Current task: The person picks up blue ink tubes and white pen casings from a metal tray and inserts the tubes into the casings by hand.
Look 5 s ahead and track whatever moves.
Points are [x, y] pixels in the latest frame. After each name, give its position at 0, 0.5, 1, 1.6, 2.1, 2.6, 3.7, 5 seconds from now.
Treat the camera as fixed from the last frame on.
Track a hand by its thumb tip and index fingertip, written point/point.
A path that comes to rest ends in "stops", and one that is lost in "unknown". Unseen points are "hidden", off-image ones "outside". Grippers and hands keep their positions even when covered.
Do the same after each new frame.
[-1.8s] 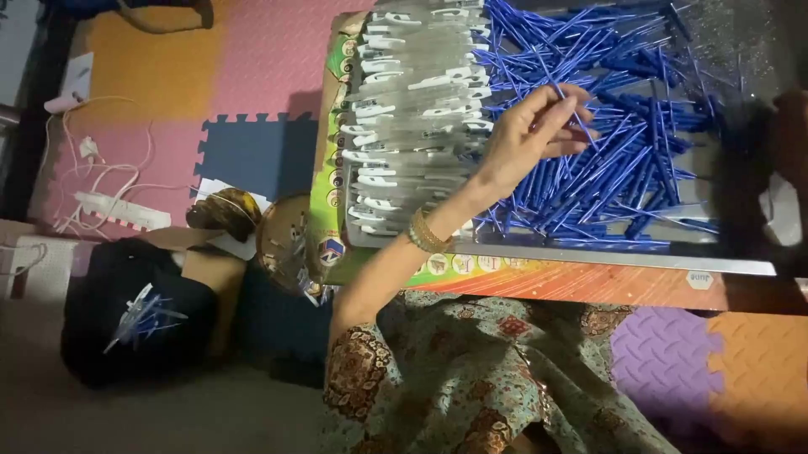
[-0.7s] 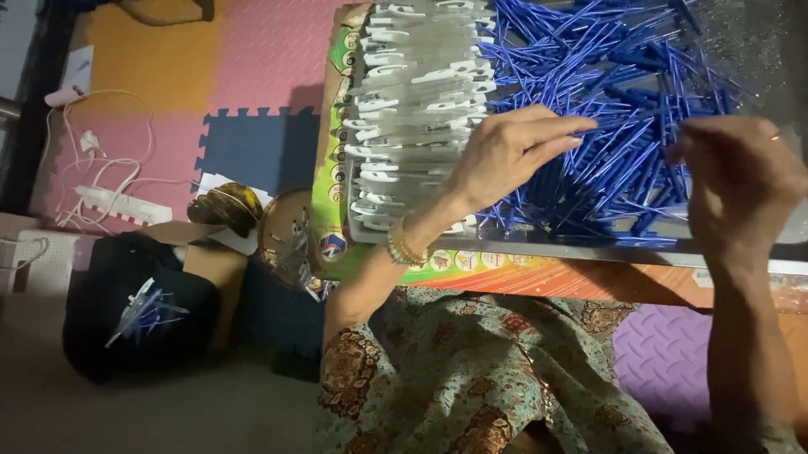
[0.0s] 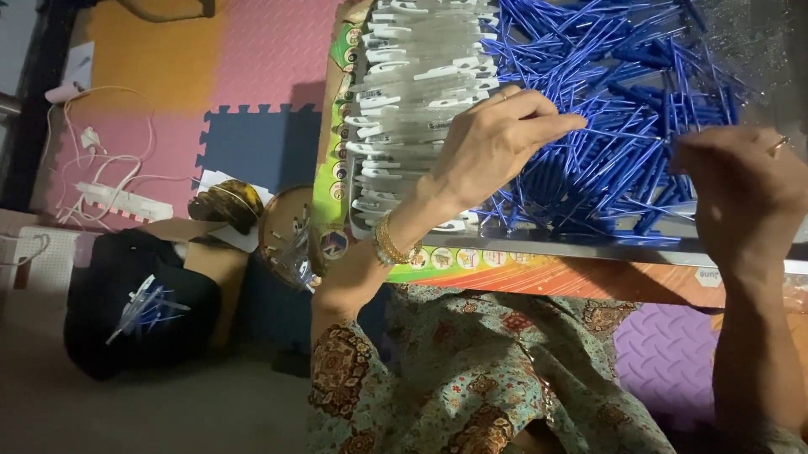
blue ink tube: [603, 134] [605, 138] [591, 151] [647, 144] [694, 158] [700, 150] [705, 163] [711, 141]
left hand: [560, 131]/[582, 122] [548, 119]/[581, 122] [579, 145]/[598, 119] [604, 178]/[616, 139] [595, 179]/[601, 162] [592, 176]/[603, 158] [550, 147]/[553, 115] [480, 110]/[475, 100]
right hand: [680, 142]/[678, 139] [678, 141]/[668, 165] [617, 173]/[613, 156] [611, 157]/[627, 150] [605, 169]/[610, 163] [616, 166]/[616, 166] [627, 167]/[617, 164] [673, 126]/[673, 120]

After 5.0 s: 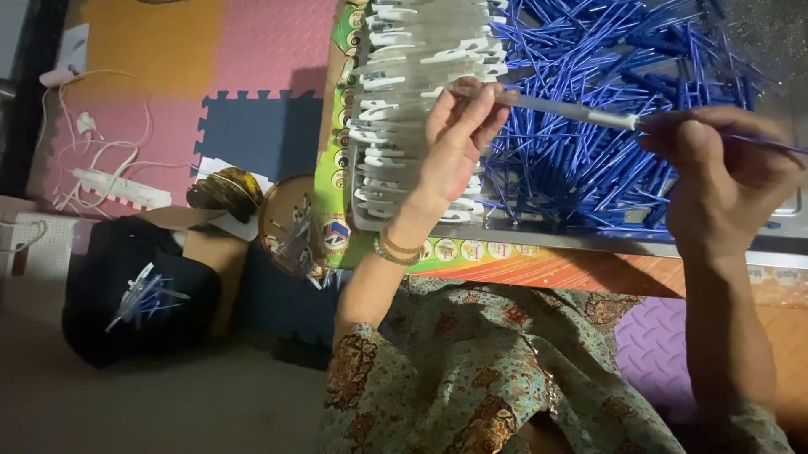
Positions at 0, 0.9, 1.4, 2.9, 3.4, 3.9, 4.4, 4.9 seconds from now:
white and clear pen casing: [543, 106] [597, 138] [597, 136] [593, 177] [588, 185] [584, 165] [186, 141] hidden
dark blue pen plunger: hidden hidden hidden [655, 160] [647, 172] [382, 135] [154, 103] hidden
left hand: [488, 100]/[483, 89] [587, 163]/[599, 133] [580, 162]/[598, 116] [585, 185]/[616, 155] [588, 208]/[613, 171] [587, 186]/[596, 163] [206, 154]/[223, 138] [304, 220]/[298, 194]
right hand: [689, 120]/[689, 114] [664, 122]/[673, 94] [683, 178]/[689, 164] [678, 157]/[675, 124] [643, 168]/[649, 161] [639, 166]/[629, 142] [739, 164]/[722, 145] [717, 161]/[691, 159]

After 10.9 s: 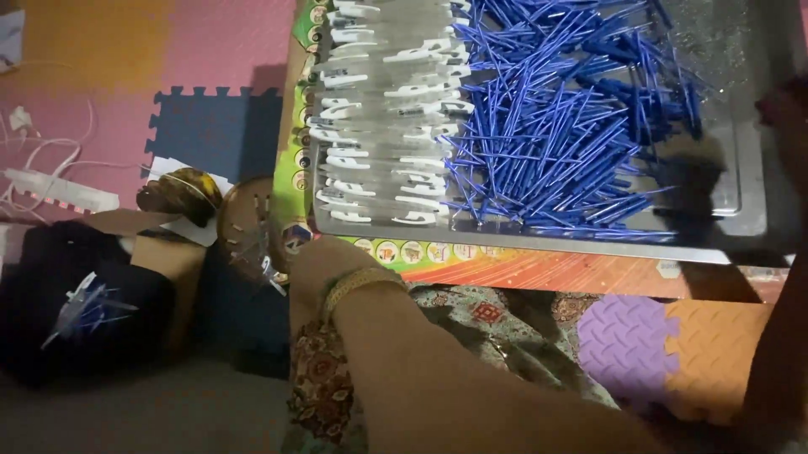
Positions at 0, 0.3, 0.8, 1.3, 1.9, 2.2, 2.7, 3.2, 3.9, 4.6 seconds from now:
blue ink tube: hidden hidden [640, 92] [707, 97] [626, 127] [633, 135] [635, 138] [684, 129] [663, 138] [674, 116]
left hand: [606, 161]/[644, 122] [628, 173]/[665, 128] [604, 153]/[612, 111] [590, 148]/[597, 108] [566, 115]/[577, 90] [566, 127]/[582, 111] [567, 128]/[581, 111] [582, 150]/[596, 123] [424, 115]/[422, 104] [524, 122]/[529, 97]

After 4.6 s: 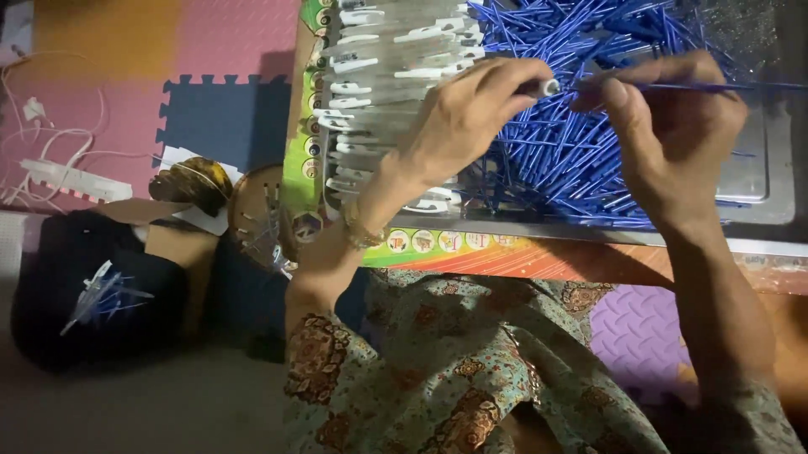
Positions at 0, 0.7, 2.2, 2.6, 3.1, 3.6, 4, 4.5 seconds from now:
white and clear pen casing: [540, 88] [623, 79] [605, 104] [603, 109] [602, 117] [585, 125] stops
dark blue pen plunger: hidden hidden [701, 68] [703, 74] [686, 83] [662, 98] [654, 108] [643, 108]
left hand: [535, 101]/[540, 73] [605, 100]/[624, 59] [595, 119]/[629, 77] [592, 126]/[625, 81] [590, 127]/[628, 86] [590, 148]/[619, 102] stops
right hand: [604, 80]/[611, 79] [722, 36]/[692, 44] [645, 97]/[710, 36] [718, 67]/[744, 47] [688, 73]/[729, 57] [668, 94]/[677, 75] [651, 99]/[656, 93] [629, 98]/[666, 87]

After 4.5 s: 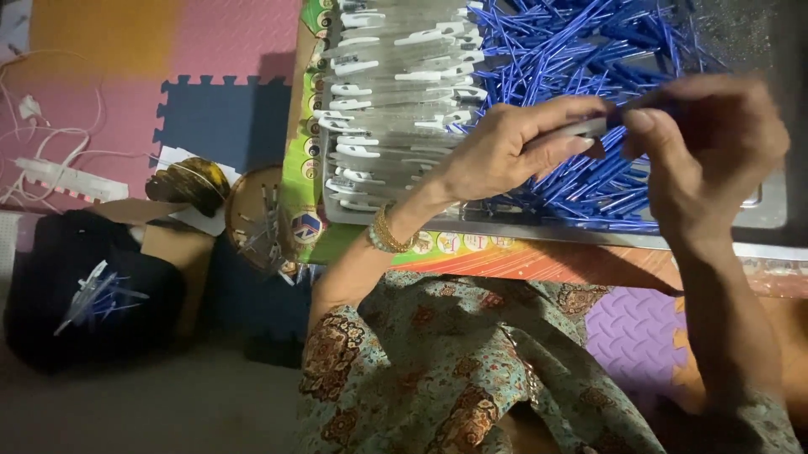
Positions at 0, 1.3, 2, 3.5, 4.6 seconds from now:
white and clear pen casing: [574, 131] [205, 52] hidden hidden hidden
blue ink tube: hidden hidden hidden [728, 94] [679, 89]
left hand: [581, 148]/[605, 108] [266, 118]/[272, 106] [237, 174]/[196, 152] [587, 142]/[603, 118] [618, 102]/[634, 74]
right hand: [620, 104]/[655, 93] [739, 90]/[718, 68] [611, 103]/[614, 93] [690, 127]/[719, 102] [780, 56]/[745, 70]

